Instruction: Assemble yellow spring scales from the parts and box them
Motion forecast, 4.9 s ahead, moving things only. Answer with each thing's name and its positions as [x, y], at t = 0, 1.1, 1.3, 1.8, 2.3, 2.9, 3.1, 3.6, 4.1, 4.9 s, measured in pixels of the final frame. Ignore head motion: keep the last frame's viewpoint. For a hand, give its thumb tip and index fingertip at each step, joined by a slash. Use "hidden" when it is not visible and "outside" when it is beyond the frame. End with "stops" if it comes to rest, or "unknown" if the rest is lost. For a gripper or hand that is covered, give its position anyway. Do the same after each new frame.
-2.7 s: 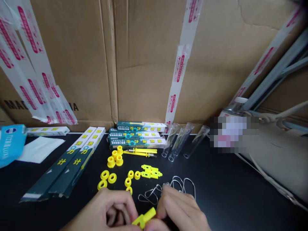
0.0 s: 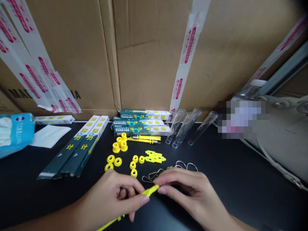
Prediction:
yellow spring scale rod assembly: [128, 210] [130, 201] [131, 200] [132, 204] [134, 208] [132, 206] [135, 205] [161, 178] [160, 170] [172, 173]
clear plastic tube: [202, 128] [203, 126] [241, 118] [209, 174] [185, 173] [175, 179] [178, 173] [203, 154] [203, 156] [177, 171]
small metal coil spring: [158, 187] [150, 174] [150, 175] [151, 178] [155, 189] [157, 193] [162, 184] [188, 159] hidden hidden
left hand: [149, 198]/[145, 209] [146, 186]/[145, 199] [147, 185]/[146, 198] [151, 192]/[146, 204] [151, 203]/[143, 209] [146, 216]/[131, 183] [150, 210]/[136, 187] [141, 200]/[144, 199] [143, 189]/[148, 189] [146, 225]/[142, 183]
right hand: [157, 190]/[152, 187] [189, 135]/[194, 136] [210, 125]/[211, 126] [171, 186]/[161, 179] [162, 199]/[152, 187] [155, 207]/[146, 194] [161, 194]/[152, 186] [186, 161]/[179, 159] [181, 164]/[171, 160] [163, 181]/[155, 179]

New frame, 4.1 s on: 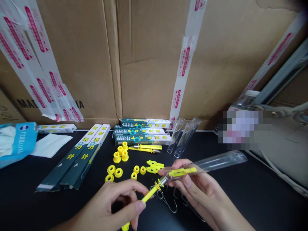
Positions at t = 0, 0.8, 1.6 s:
yellow spring scale rod assembly: [163, 182] [176, 184] [189, 184]
clear plastic tube: [206, 166] [179, 182] [186, 185]
left hand: [146, 203]/[151, 202] outside/[144, 195] [151, 215]/[147, 195]
right hand: [184, 175]/[174, 170] [166, 193]/[157, 191] [160, 204]/[155, 190]

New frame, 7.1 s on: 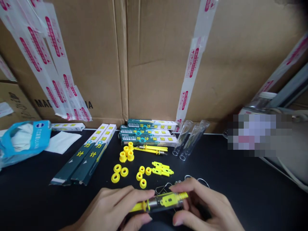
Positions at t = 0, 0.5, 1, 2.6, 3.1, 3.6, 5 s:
yellow spring scale rod assembly: [152, 204] [140, 197] [143, 198] [144, 200] [143, 198] [140, 192] [140, 189]
clear plastic tube: [147, 205] [135, 199] [137, 199] [138, 202] [136, 199] [134, 193] [133, 191]
yellow flanged end cap: [130, 156] [130, 156] [130, 156] [130, 156] [130, 156] [131, 156] [176, 180]
right hand: [170, 216]/[172, 196] [167, 198]/[161, 186] [176, 203]/[165, 193] [174, 192]/[167, 192] [164, 171]/[160, 168] [133, 155]/[133, 154] [174, 182]/[176, 178]

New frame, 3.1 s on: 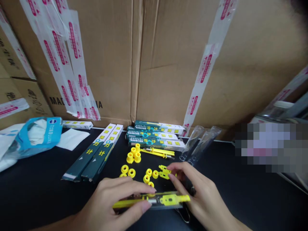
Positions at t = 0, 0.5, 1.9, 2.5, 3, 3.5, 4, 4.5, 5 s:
yellow spring scale rod assembly: [152, 201] [149, 195] [149, 191] [148, 189] [148, 192] [147, 190] [149, 195] [148, 197] [148, 201]
clear plastic tube: [146, 201] [143, 195] [142, 193] [142, 190] [142, 193] [143, 191] [144, 196] [144, 198] [144, 201]
yellow flanged end cap: [138, 157] [139, 157] [186, 185] [184, 184] [181, 184] [179, 188] [178, 194] [178, 196] [177, 199]
left hand: [143, 200]/[155, 195] [142, 196]/[152, 188] [142, 191]/[153, 185] [143, 190]/[152, 185] [141, 194]/[152, 189] [141, 192]/[151, 188] [142, 195]/[153, 190] [141, 196]/[152, 192] [143, 200]/[154, 195]
right hand: [172, 175]/[168, 172] [140, 157]/[141, 156] [183, 187]/[186, 183] [184, 189]/[177, 175] [187, 190]/[181, 177] [184, 195]/[180, 183] [181, 203]/[177, 189] [178, 205]/[180, 198] [177, 203]/[177, 194]

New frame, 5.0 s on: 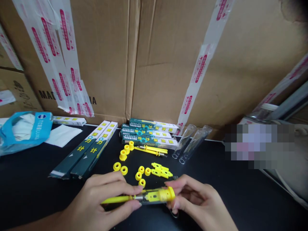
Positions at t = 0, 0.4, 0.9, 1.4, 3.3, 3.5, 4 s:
yellow spring scale rod assembly: [138, 197] [139, 200] [141, 203] [142, 199] [129, 190] [126, 176] [116, 162]
clear plastic tube: [134, 198] [135, 200] [137, 203] [138, 200] [125, 192] [121, 179] [114, 164]
yellow flanged end cap: [167, 194] [168, 198] [163, 203] [165, 195] [155, 185] [147, 167] [136, 146]
left hand: [134, 197]/[145, 191] [134, 200]/[144, 194] [134, 206]/[144, 199] [134, 204]/[146, 192] [127, 190]/[125, 189] [124, 179]/[123, 180] [114, 164]/[115, 162]
right hand: [167, 199]/[167, 190] [168, 195]/[174, 205] [160, 218]/[167, 205] [166, 200]/[163, 189] [169, 195]/[164, 177] [169, 189]/[164, 180] [167, 187]/[159, 177]

